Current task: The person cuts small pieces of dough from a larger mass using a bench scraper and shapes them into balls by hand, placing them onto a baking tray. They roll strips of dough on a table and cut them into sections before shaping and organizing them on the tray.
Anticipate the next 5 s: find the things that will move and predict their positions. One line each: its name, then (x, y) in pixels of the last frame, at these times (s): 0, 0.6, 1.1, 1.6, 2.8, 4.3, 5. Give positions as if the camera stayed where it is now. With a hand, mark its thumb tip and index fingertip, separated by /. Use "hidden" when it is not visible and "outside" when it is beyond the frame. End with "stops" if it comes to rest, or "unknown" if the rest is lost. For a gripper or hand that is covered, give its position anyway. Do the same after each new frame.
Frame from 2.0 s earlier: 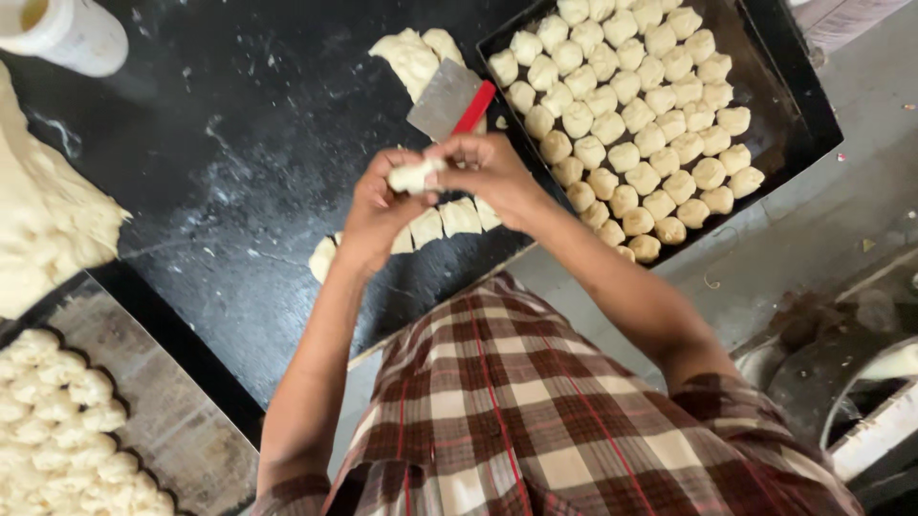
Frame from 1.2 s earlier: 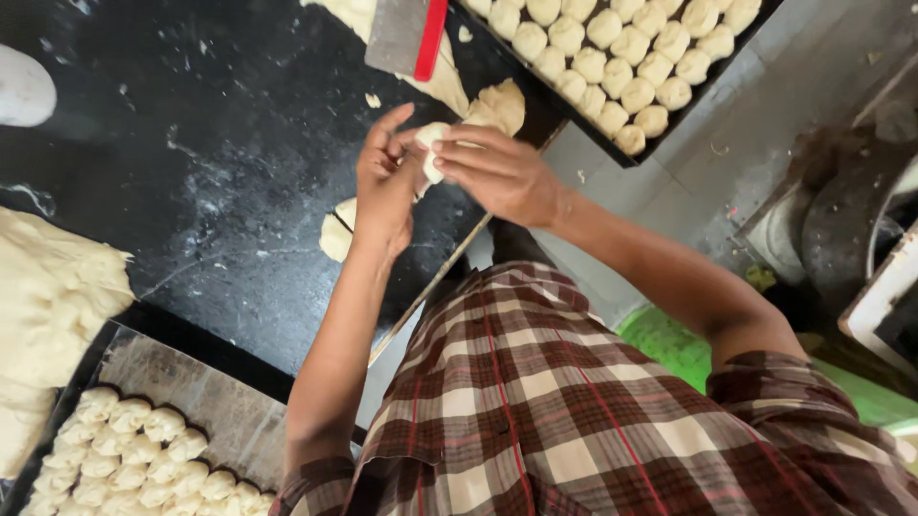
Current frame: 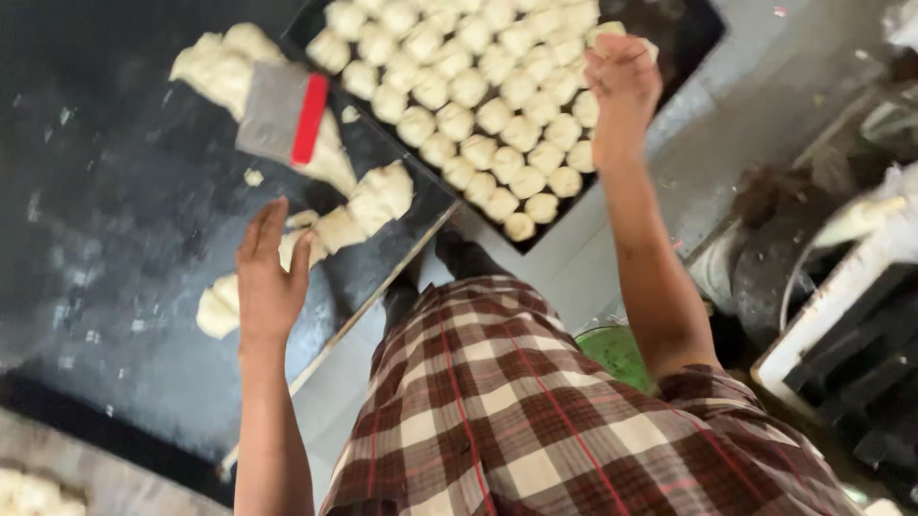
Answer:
small dough piece: hidden (186, 264) (113, 295) (113, 286) (317, 196) hidden hidden
small dough piece: hidden hidden hidden hidden hidden (172, 255) (55, 332)
left hand: (310, 241)/(287, 204) (190, 294)/(169, 272) (96, 292)/(120, 268) (134, 288)/(147, 266) (329, 210)/(331, 148) (79, 311)/(57, 289) (92, 343)/(57, 292)
right hand: (596, 74)/(599, 58) (209, 270)/(173, 257) (128, 287)/(115, 271) (125, 348)/(104, 327) (320, 208)/(313, 137) (233, 154)/(202, 155) (68, 333)/(27, 308)

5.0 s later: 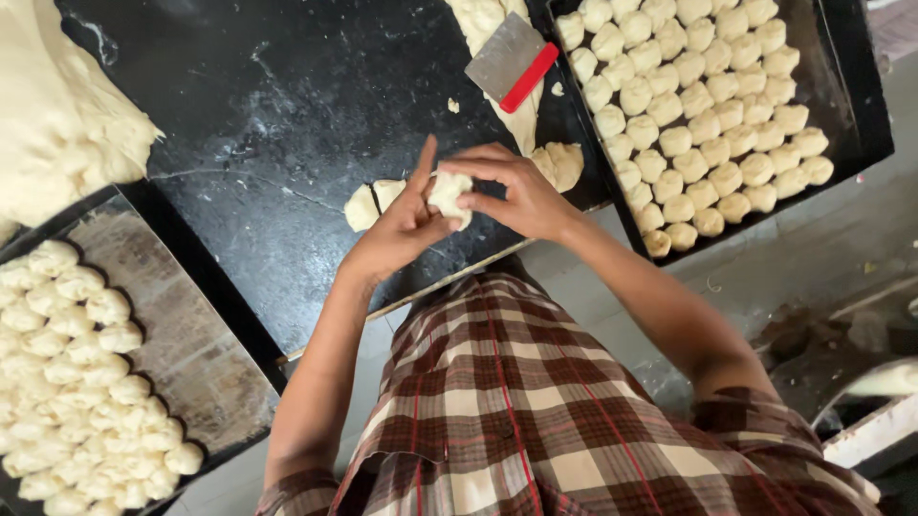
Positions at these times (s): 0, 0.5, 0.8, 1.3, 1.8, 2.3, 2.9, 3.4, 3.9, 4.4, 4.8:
small dough piece: (450, 195) (454, 214) (467, 201) (468, 129) (570, 111) (630, 132) hidden hidden hidden hidden hidden
small dough piece: (545, 168) (545, 168) (545, 168) (545, 168) (545, 168) (545, 168) (545, 168) (451, 154) (389, 180) (377, 181) (387, 169)
left hand: (446, 219)/(439, 158) (446, 212)/(471, 193) (468, 193)/(491, 182) (475, 150)/(473, 131) (551, 141)/(554, 98) (614, 146)/(650, 89) (499, 115)/(478, 23) (383, 148)/(381, 116) (364, 202)/(371, 171) (343, 186)/(354, 166) (367, 159)/(363, 145)
right hand: (464, 200)/(452, 162) (465, 190)/(465, 167) (479, 221)/(479, 197) (500, 231)/(503, 205) (573, 169)/(575, 153) (635, 133)/(629, 83) outside (463, 151)/(445, 142) (372, 183)/(365, 137) (367, 206)/(352, 187) (390, 215)/(395, 197)

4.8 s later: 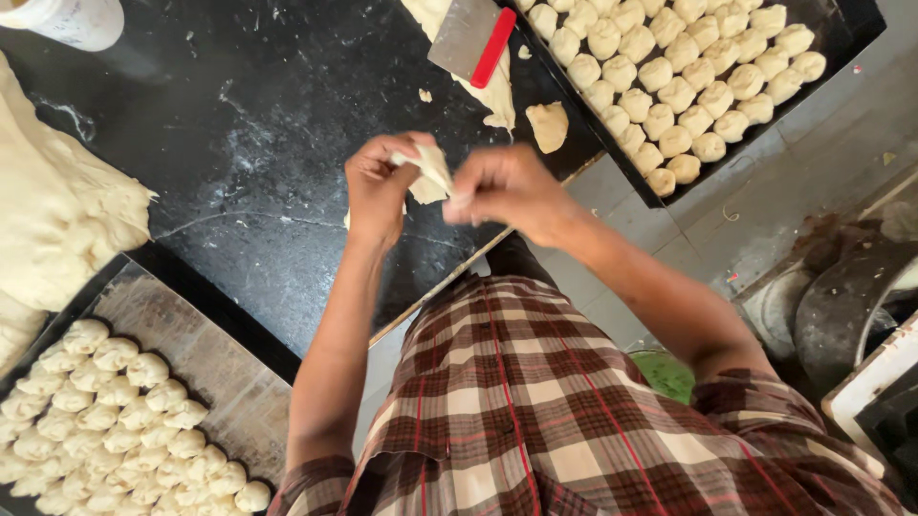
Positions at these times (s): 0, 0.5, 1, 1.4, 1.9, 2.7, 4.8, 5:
small dough piece: (427, 169) (516, 98) (608, 27) hidden hidden hidden hidden hidden
small dough piece: (511, 177) (511, 177) (511, 177) (511, 177) (442, 190) (351, 207) hidden hidden
small dough piece: (339, 208) (339, 208) (339, 208) (339, 208) (339, 208) (339, 208) hidden (319, 200)
left hand: (418, 161)/(413, 147) (474, 150)/(462, 135) (512, 104)/(530, 59) (564, 33)/outside (444, 155)/(406, 83) (330, 203)/(344, 193) (395, 153)/(375, 107) (334, 228)/(325, 197)
right hand: (455, 212)/(455, 193) (499, 150)/(492, 108) (526, 111)/(529, 75) (579, 61)/(588, 10) outside (373, 223)/(365, 203) unknown

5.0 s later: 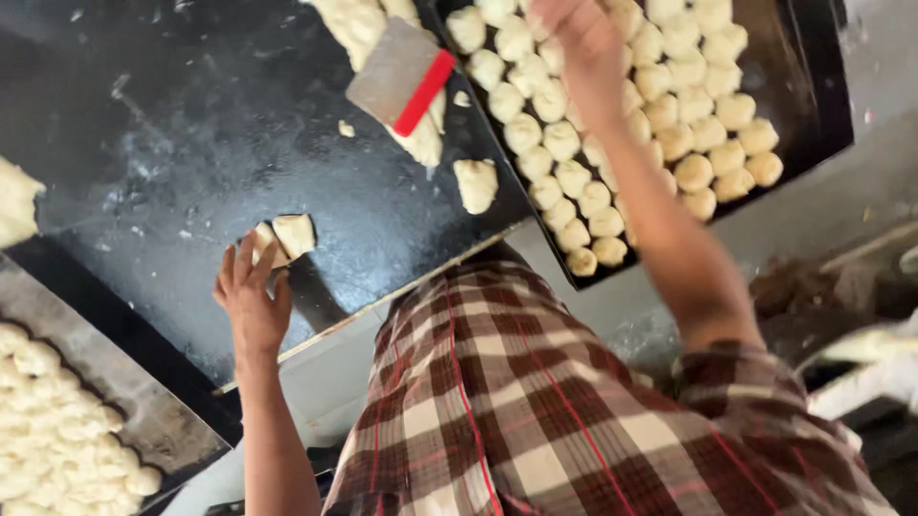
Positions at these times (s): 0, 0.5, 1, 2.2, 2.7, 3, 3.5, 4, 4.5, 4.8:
small dough piece: (267, 244) (272, 212) (273, 227) (347, 190) (423, 182) (651, 18) hidden hidden hidden hidden
small dough piece: (294, 234) (294, 234) (294, 234) (294, 234) (294, 234) (294, 234) (231, 247) (263, 223) (251, 261) (250, 266)
left hand: (281, 273)/(273, 242) (233, 243)/(206, 203) (226, 271)/(241, 238) (326, 225)/(330, 187) (418, 206)/(431, 164) (421, 197)/(353, 76) (238, 263)/(224, 237) (226, 230)/(240, 229) (220, 288)/(224, 258) (202, 302)/(208, 276)
right hand: (554, 61)/(558, 69) (236, 231)/(214, 202) (245, 248)/(229, 227) (336, 248)/(319, 232) (419, 212)/(423, 148) (616, 60)/(633, 42) (439, 131)/(427, 112) (303, 285)/(298, 280) (221, 320)/(208, 311) (216, 286)/(203, 270)

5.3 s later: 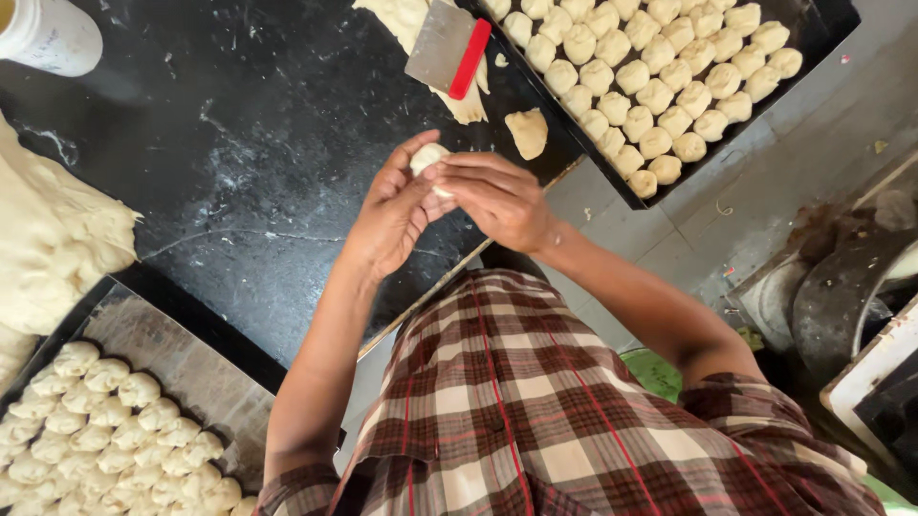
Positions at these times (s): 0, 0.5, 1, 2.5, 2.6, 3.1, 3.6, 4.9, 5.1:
bench scraper with red handle: (448, 49) (448, 49) (448, 49) (448, 49) (448, 49) (448, 49) (448, 49) (448, 49) (387, 40)
small dough piece: (429, 163) (595, 47) outside hidden hidden hidden hidden hidden hidden
small dough piece: (526, 132) (526, 132) (526, 132) (343, 141) (343, 139) (407, 149) (382, 104) hidden hidden
small dough scrap: hidden hidden hidden (442, 250) (415, 153) (408, 144) (401, 135) stops
left hand: (433, 178)/(437, 137) (500, 114)/(469, 68) (499, 117)/(447, 74) (335, 153)/(323, 135) (333, 158)/(319, 130) (387, 155)/(385, 119) (386, 98)/(376, 70) (464, 43)/outside (339, 94)/(300, 66)
right hand: (451, 191)/(442, 176) (512, 154)/(514, 108) outside (388, 234)/(389, 219) (407, 211)/(406, 169) (415, 192)/(406, 159) (445, 159)/(440, 126) unknown

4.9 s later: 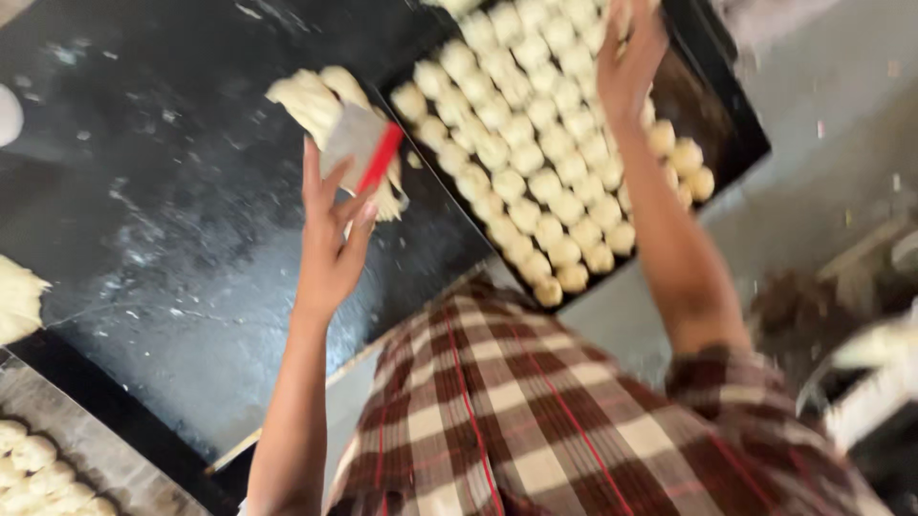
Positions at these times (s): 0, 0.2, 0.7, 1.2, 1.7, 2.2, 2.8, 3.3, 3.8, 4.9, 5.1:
bench scraper with red handle: (361, 151) (328, 137) (308, 3) hidden hidden hidden hidden hidden (299, 96) (289, 208) (342, 210)
long dough strip: (316, 109) (316, 109) (302, 164) (281, 239) (319, 277) (315, 262) (271, 283) (265, 264) (225, 271) (85, 399) (85, 399)
small dough piece: hidden hidden hidden hidden hidden hidden hidden hidden hidden (176, 320) (150, 324)
left hand: (365, 199)/(306, 146) (247, 227)/(210, 199) (260, 164)/(242, 143) (248, 265)/(239, 233) (322, 288)/(319, 260) (282, 301)/(268, 278) (241, 349)/(197, 312) (222, 323)/(177, 305) (218, 323)/(196, 312) (176, 332)/(173, 325) (137, 335)/(144, 319)

